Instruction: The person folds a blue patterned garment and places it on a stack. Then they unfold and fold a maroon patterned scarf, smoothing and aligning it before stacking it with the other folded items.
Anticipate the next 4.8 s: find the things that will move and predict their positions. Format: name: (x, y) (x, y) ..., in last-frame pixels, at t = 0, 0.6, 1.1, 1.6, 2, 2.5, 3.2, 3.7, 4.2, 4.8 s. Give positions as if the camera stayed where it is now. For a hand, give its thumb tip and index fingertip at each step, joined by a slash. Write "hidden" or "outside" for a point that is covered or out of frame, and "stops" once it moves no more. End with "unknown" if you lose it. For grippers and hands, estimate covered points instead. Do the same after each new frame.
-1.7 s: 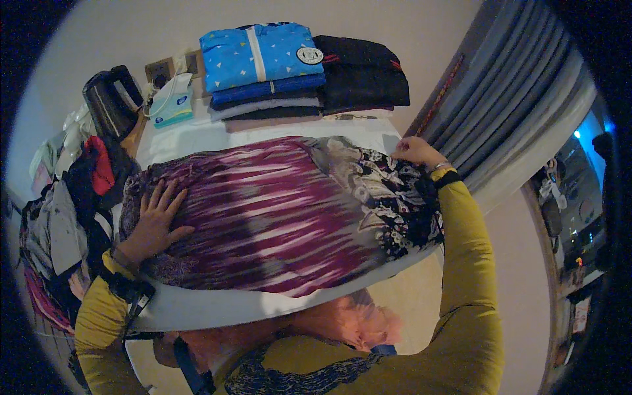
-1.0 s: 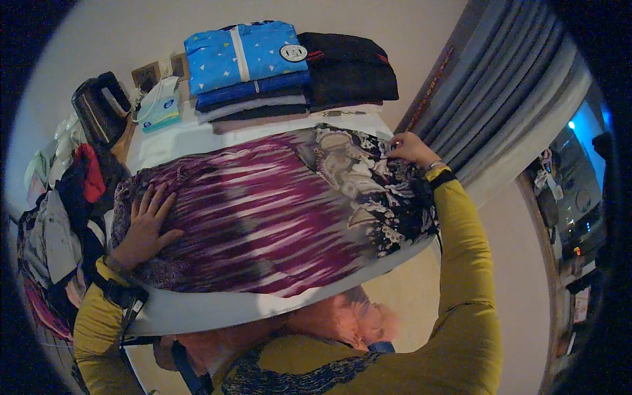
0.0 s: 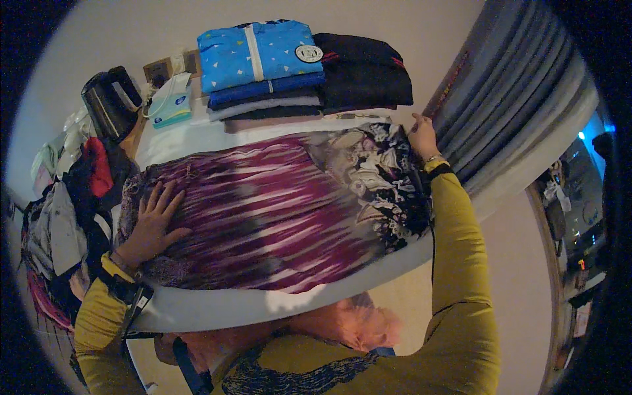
maroon patterned scarf with paisley border: (280, 209) (277, 211) (277, 209) (277, 209) (280, 209) (280, 206) (277, 210) (271, 212) (254, 219) (249, 200)
right hand: (408, 128)/(408, 119) (366, 183)/(372, 174) (384, 149)/(382, 147) (388, 135)/(391, 130) (383, 146)/(384, 134) (385, 132)/(385, 125) (371, 149)/(377, 131) (420, 204)/(424, 178) (334, 273)/(324, 257) (311, 198)/(315, 193)

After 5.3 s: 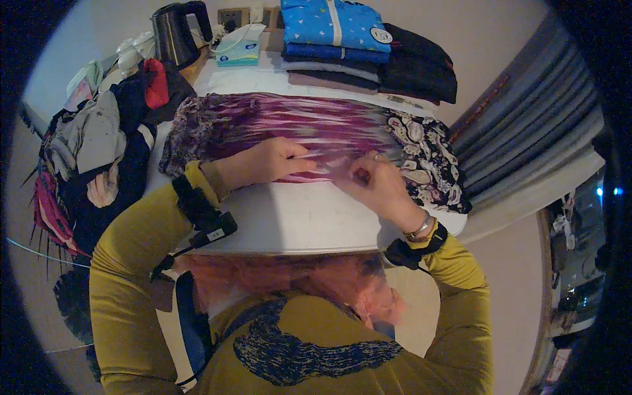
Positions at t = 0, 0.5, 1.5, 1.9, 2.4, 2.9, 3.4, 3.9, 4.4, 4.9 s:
maroon patterned scarf with paisley border: (314, 138) (321, 159) (327, 159) (328, 155) (326, 136) (320, 136) (310, 131) (285, 125) stops
left hand: (309, 169)/(308, 171) (313, 238)/(327, 215) (307, 229)/(314, 218) (307, 217)/(311, 207) (284, 137)/(291, 121) (282, 167)/(296, 141) (236, 131)/(244, 106) (214, 180)/(225, 146) (189, 142)/(204, 132) (199, 122)/(199, 104)
right hand: (343, 181)/(356, 176) (353, 243)/(350, 227) (454, 204)/(457, 193) (462, 203)/(460, 194) (450, 153)/(453, 148) (432, 161)/(441, 154) (276, 163)/(266, 128) (263, 150)/(263, 145) (261, 150)/(252, 132) (260, 162)/(250, 138)

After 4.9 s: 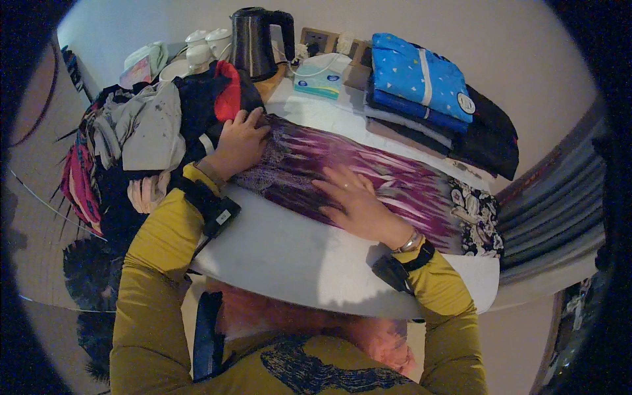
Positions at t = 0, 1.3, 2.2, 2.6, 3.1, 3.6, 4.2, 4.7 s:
maroon patterned scarf with paisley border: (359, 181) (371, 188) (373, 190) (372, 189) (369, 186) stops
left hand: (267, 147)/(270, 127) (294, 193)/(305, 160) (292, 192)/(306, 160) (294, 191)/(307, 161) (294, 186)/(304, 156) (261, 145)/(254, 109) (256, 147)/(239, 139) (256, 125)/(251, 129)
right hand: (325, 212)/(319, 183) (423, 189)/(431, 172) (445, 186)/(457, 172) (383, 220)/(385, 190) (327, 229)/(324, 188) (327, 229)/(324, 189) unknown

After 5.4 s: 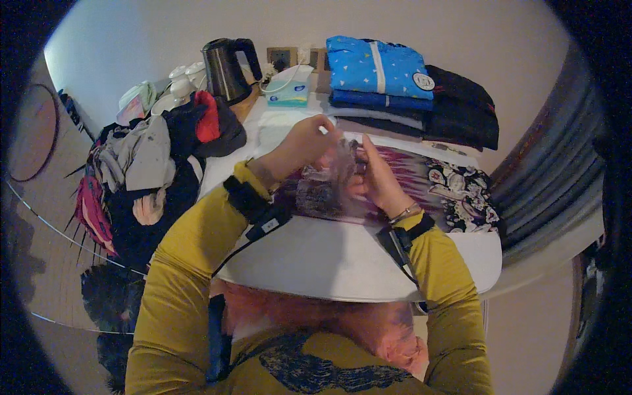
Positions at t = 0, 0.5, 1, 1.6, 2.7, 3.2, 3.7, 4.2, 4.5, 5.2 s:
left hand: (337, 136)/(331, 137) (310, 158)/(309, 147) (329, 192)/(334, 157) (312, 164)/(309, 154) (303, 162)/(306, 153) (311, 180)/(309, 151) (305, 163)/(297, 143) (296, 158)/(296, 148) (307, 172)/(311, 159) (289, 181)/(294, 146)
right hand: (361, 140)/(344, 155) (346, 178)/(351, 153) (344, 174)/(345, 158) (329, 194)/(332, 168) stops

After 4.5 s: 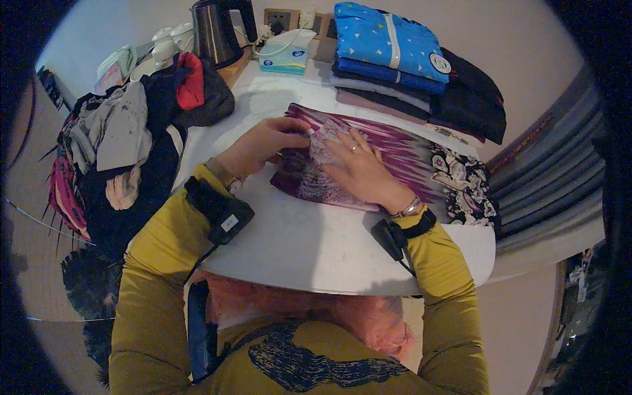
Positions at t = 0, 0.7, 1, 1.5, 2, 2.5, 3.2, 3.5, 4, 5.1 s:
maroon patterned scarf with paisley border: (379, 166) (374, 166) (379, 166) (382, 167) (393, 168) (394, 170) (388, 167) stops
left hand: (305, 147)/(309, 132) (282, 155)/(289, 116) (272, 152)/(282, 115) (264, 150)/(276, 114) (351, 166)/(349, 127) stops
right hand: (327, 173)/(329, 143) (331, 175)/(332, 142) (350, 183)/(350, 148) (376, 187)/(375, 154) (373, 187)/(372, 152) (399, 182)/(402, 151) (478, 174)/(483, 173) (480, 170)/(481, 166) (487, 183)/(491, 185) (475, 183)/(479, 181)

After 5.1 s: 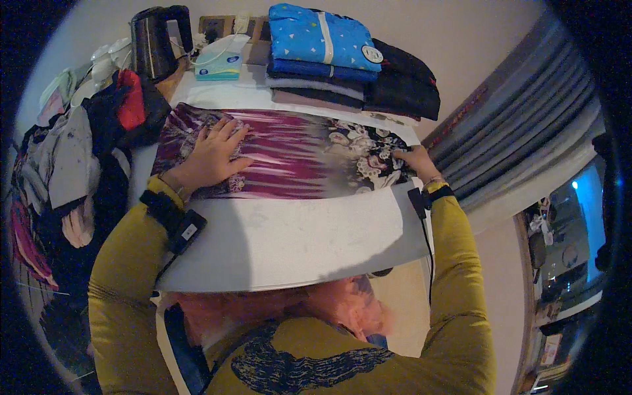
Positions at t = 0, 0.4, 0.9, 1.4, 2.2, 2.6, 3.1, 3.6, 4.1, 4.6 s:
maroon patterned scarf with paisley border: (289, 154) (289, 153) (254, 154) (252, 155) (276, 177) stops
left hand: (248, 164)/(243, 128) (250, 163)/(246, 127) (244, 163)/(242, 128) (244, 162)/(242, 127) (274, 187)/(268, 146) (276, 186)/(267, 146) (272, 183)/(264, 144) (270, 177)/(260, 138) (268, 176)/(258, 138) (255, 156)/(252, 132)
right hand: (395, 156)/(401, 154) (408, 149)/(406, 146) (316, 110)/(324, 103) (344, 169)/(346, 153) (296, 139)/(302, 131) (319, 135)/(316, 115) (351, 172)/(351, 147) (339, 199)/(338, 166) (327, 202)/(317, 177) (294, 200)/(290, 184)

